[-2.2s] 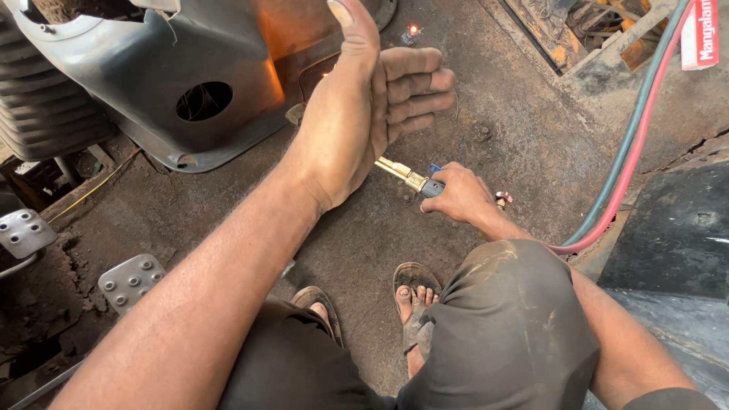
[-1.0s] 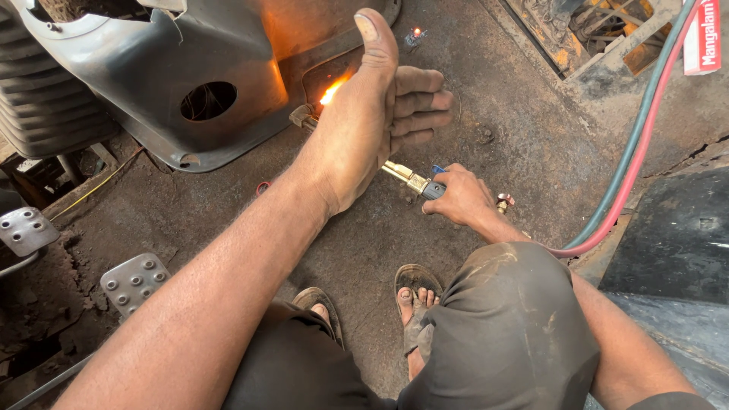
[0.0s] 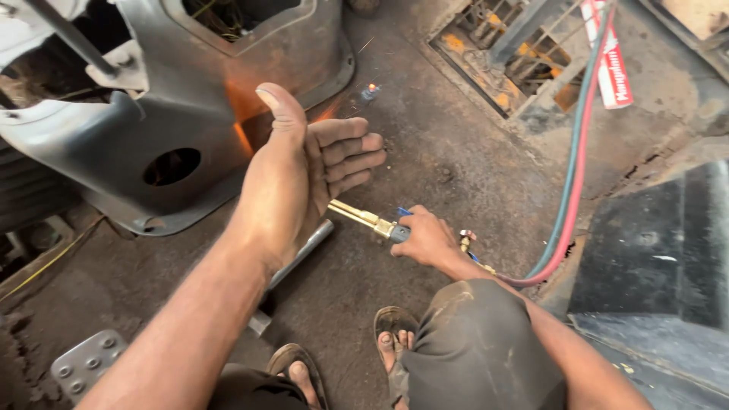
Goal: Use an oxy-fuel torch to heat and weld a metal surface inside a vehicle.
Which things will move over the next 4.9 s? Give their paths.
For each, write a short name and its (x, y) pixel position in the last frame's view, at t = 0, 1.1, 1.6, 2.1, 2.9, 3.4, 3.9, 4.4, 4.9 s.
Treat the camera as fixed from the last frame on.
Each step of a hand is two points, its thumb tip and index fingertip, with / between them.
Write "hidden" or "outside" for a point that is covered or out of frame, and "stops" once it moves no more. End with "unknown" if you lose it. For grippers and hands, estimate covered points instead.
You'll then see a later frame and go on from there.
brass oxy-fuel torch with hoses: (383, 227) (386, 224) (416, 217) (378, 216) (391, 226) stops
steel-handled hammer: (298, 255) (298, 255) (279, 278) (273, 291) (254, 333) stops
red-handled scissors: (231, 247) (231, 247) (234, 281) (231, 294) (218, 353) hidden hidden hidden hidden
left hand: (267, 86)/(365, 129) (301, 210)/(301, 211) (263, 320)/(257, 300) (346, 242)/(353, 234) (275, 56)/(314, 69) (215, 73)/(329, 80) (234, 80)/(351, 83) (246, 91)/(352, 87) (250, 89)/(357, 89)
right hand: (393, 252)/(400, 230) (400, 251)/(407, 228) (421, 244)/(433, 221) (390, 244)/(395, 221) (403, 249)/(408, 227) stops

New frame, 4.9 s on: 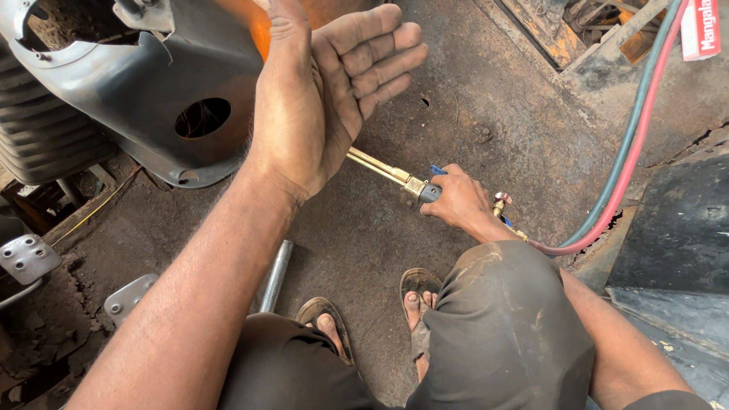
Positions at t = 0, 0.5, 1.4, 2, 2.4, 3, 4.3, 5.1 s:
left hand: outside/(389, 15) (291, 11)/(403, 38) (317, 19)/(408, 57) (284, 6)/(401, 41) outside/(385, 26) (305, 18)/(408, 54) (274, 7)/(394, 38) outside/(385, 27)

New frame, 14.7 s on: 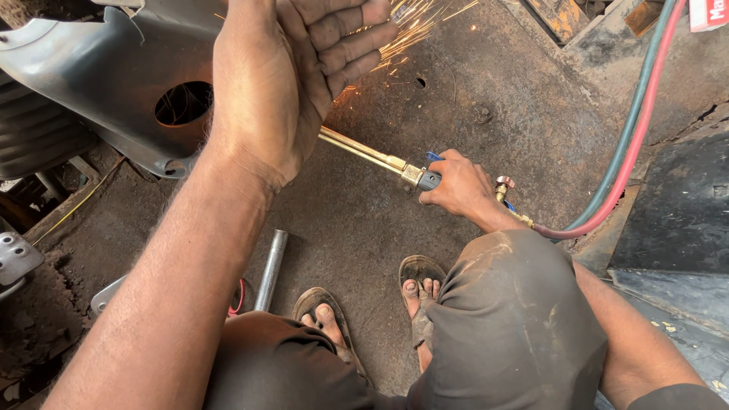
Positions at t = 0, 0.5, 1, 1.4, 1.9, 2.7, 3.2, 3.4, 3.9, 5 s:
left hand: outside outside outside outside outside outside outside outside (295, 0)/(303, 1) outside

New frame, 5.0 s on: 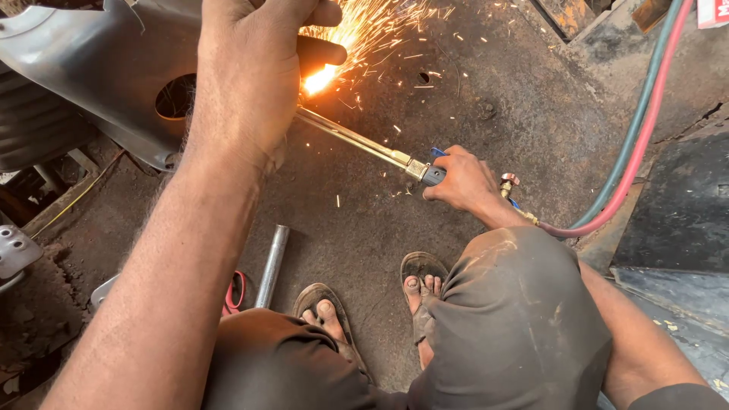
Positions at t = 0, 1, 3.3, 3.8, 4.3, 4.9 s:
brass oxy-fuel torch with hoses: (415, 169) (597, 131) (587, 190) (598, 188) (599, 181) (596, 178)
left hand: outside (431, 9)/(443, 32) unknown
right hand: (428, 197)/(435, 175) (592, 181)/(626, 135) (605, 221)/(611, 187) (613, 220)/(619, 189) (613, 215)/(620, 183) (617, 199)/(633, 173)

